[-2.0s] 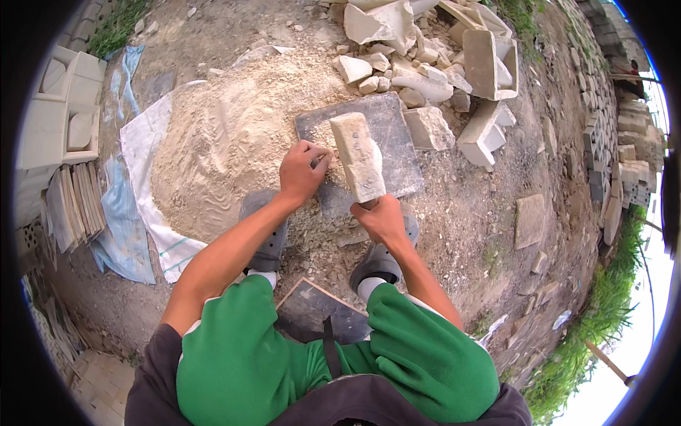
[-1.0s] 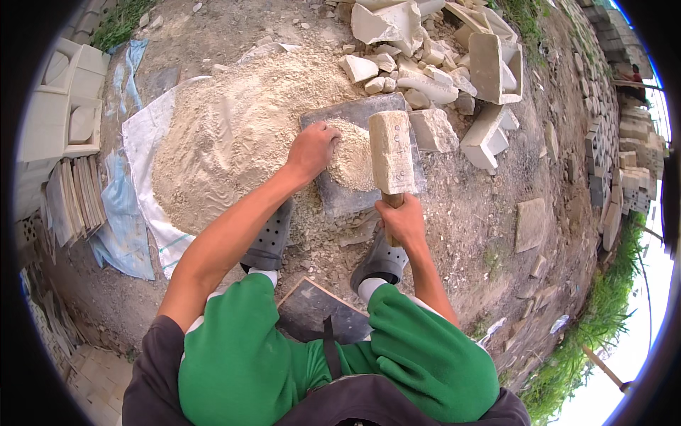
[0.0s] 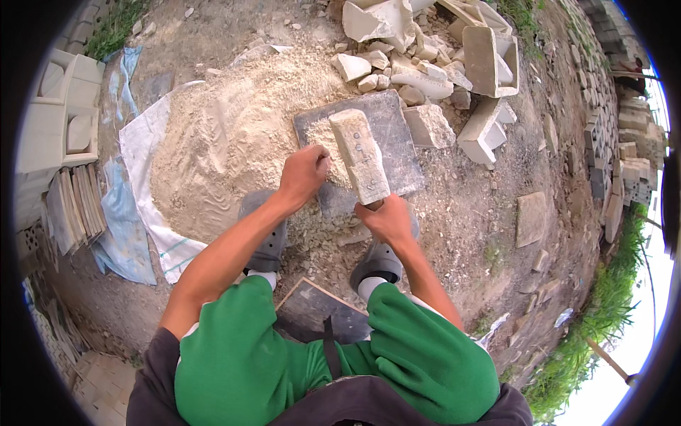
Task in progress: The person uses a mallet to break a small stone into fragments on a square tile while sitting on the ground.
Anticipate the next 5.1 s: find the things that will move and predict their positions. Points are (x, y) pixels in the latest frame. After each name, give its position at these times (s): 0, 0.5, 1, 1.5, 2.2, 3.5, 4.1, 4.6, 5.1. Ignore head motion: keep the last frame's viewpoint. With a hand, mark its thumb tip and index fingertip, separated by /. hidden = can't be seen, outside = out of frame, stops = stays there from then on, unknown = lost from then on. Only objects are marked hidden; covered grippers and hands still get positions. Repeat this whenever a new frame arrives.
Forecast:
wooden mallet: (360, 159) (359, 165) (369, 165) (367, 166) (359, 172) (373, 162) (360, 165) (345, 167) (357, 164)
left hand: (326, 161)/(325, 159) (319, 149)/(320, 142) (323, 158)/(320, 154) (329, 160)/(330, 154) (317, 132)/(319, 122) (337, 157)/(337, 156) (317, 149)/(318, 140) (307, 136)/(309, 129) (306, 138)/(307, 129)
right hand: (359, 205)/(366, 192) (358, 216)/(367, 206) (359, 209)/(366, 196) (365, 212)/(371, 209) (356, 215)/(364, 200) (364, 211)/(372, 200) (359, 214)/(367, 205) (353, 211)/(359, 193) (357, 207)/(365, 198)

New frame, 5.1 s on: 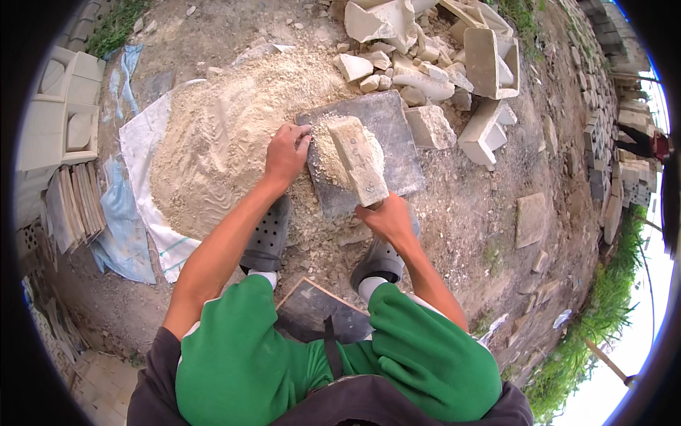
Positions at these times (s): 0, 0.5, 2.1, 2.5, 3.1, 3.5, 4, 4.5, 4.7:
wooden mallet: (359, 164) (363, 146) (350, 123) (439, 136) (490, 196) (480, 181) (466, 188) (459, 193) (457, 204)
dark square tile: (383, 147) (383, 147) (373, 169) (372, 167) (366, 163) (366, 168) (276, 153) (251, 143) (244, 150)
left hand: (308, 138)/(309, 129) (316, 132)/(317, 121) (292, 143)/(283, 129) (323, 165)/(324, 177) (317, 162)/(324, 183) (325, 167)/(334, 180) (247, 162)/(255, 155) stops
right hand: (358, 206)/(367, 198) (361, 195)/(369, 189) (370, 172)/(386, 179) (486, 208)/(490, 192) (511, 270)/(523, 248) (504, 259)/(520, 238) (492, 264)/(517, 235) (485, 269)/(508, 239) (484, 273)/(508, 245)

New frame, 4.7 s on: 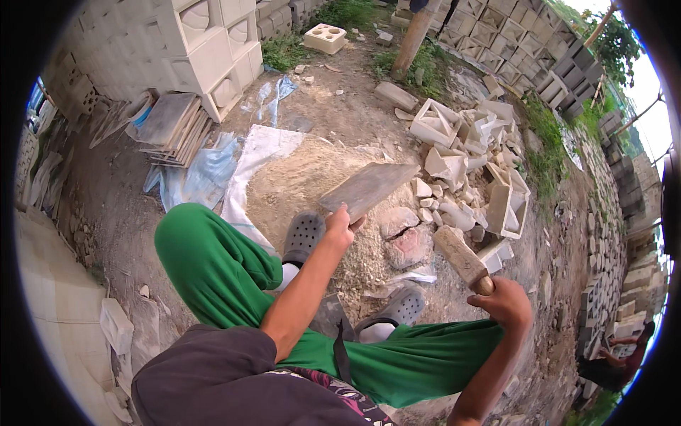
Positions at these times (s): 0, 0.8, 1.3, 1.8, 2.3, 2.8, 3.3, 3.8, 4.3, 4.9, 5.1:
wooden mallet: (462, 258) (466, 284) (459, 296) (439, 292) (415, 298) (422, 286) (402, 288) (390, 303) (431, 265) (420, 255) (416, 249)
dark square tile: (368, 190) (401, 213) (397, 237) (405, 235) stops
small pale stone chunk: (437, 190) (437, 190) (437, 190) (437, 190) (437, 190) (442, 190) (422, 204) (380, 236) (379, 235) (388, 234) (387, 234)
left hand: (345, 202)/(346, 205) (374, 220)/(364, 212) (369, 262)/(355, 252) (386, 249)/(382, 227) (421, 200)/(423, 182) (428, 195)/(436, 193) (406, 202)/(419, 198) (358, 247)/(370, 239) (367, 248)/(371, 227) (385, 249)/(379, 224) (383, 248)/(382, 222)
right hand: (471, 302)/(488, 295) (470, 326)/(488, 320) (463, 334)/(481, 327) (447, 328)/(465, 319) (431, 327)/(438, 320) (434, 316)/(443, 308) (417, 321)/(417, 316) (413, 326)/(412, 315) (431, 300)/(451, 295) (398, 274)/(401, 284) (390, 271)/(395, 279)

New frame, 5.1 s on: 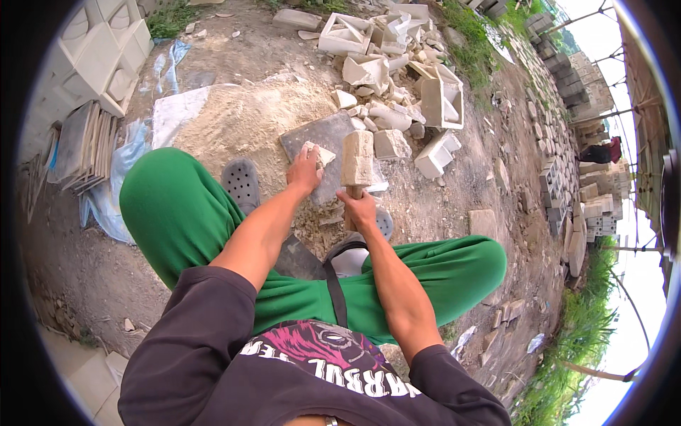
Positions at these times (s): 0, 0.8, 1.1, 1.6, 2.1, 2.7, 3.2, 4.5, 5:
wooden mallet: (358, 161) (357, 155) (342, 162) (347, 150) (340, 156) (369, 165) (359, 159) (349, 149) (349, 153)
small pale stone chunk: (322, 155) (321, 155) (314, 154) (315, 156) (313, 157) (308, 156) (325, 151) stops
left hand: (322, 171)/(314, 146) (320, 166)/(312, 148) (314, 164)/(305, 147) (312, 166)/(304, 147) (312, 168)/(307, 150) (328, 194)/(331, 189) (330, 155)/(330, 147) (326, 159)/(329, 156) (328, 157)/(326, 155)
right hand: (337, 192)/(346, 199) (337, 180)/(340, 185) (331, 189)/(336, 192) (331, 179)/(335, 181) (331, 185)/(338, 187) (350, 189)/(352, 196) (342, 186)/(346, 190) (339, 179)/(345, 181) (337, 183)/(343, 188)

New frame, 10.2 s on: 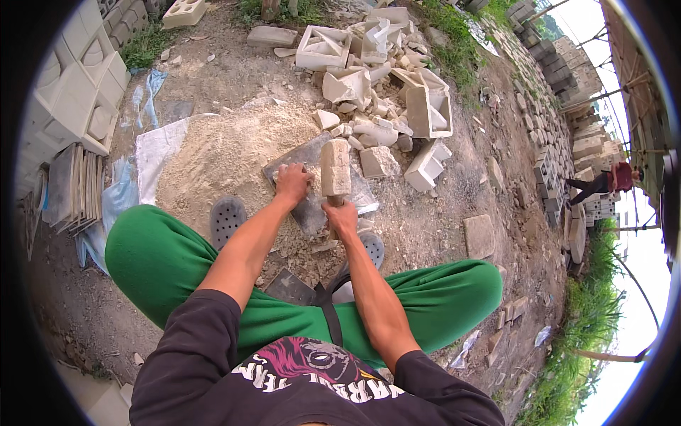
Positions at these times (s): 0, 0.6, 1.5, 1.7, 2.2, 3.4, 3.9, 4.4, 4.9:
left hand: (309, 182)/(311, 177) (305, 188)/(303, 175) (306, 181)/(310, 173) (301, 180)/(300, 168) (299, 193)/(293, 165) (291, 191)/(298, 181) (293, 187)/(300, 183) stops
right hand: (323, 203)/(329, 208) (322, 203)/(329, 208) (324, 210)/(330, 213) (322, 200)/(327, 203) (319, 209)/(325, 212) (308, 201)/(314, 206) (314, 205)/(323, 204) (317, 201)/(322, 206) (319, 194)/(324, 201)

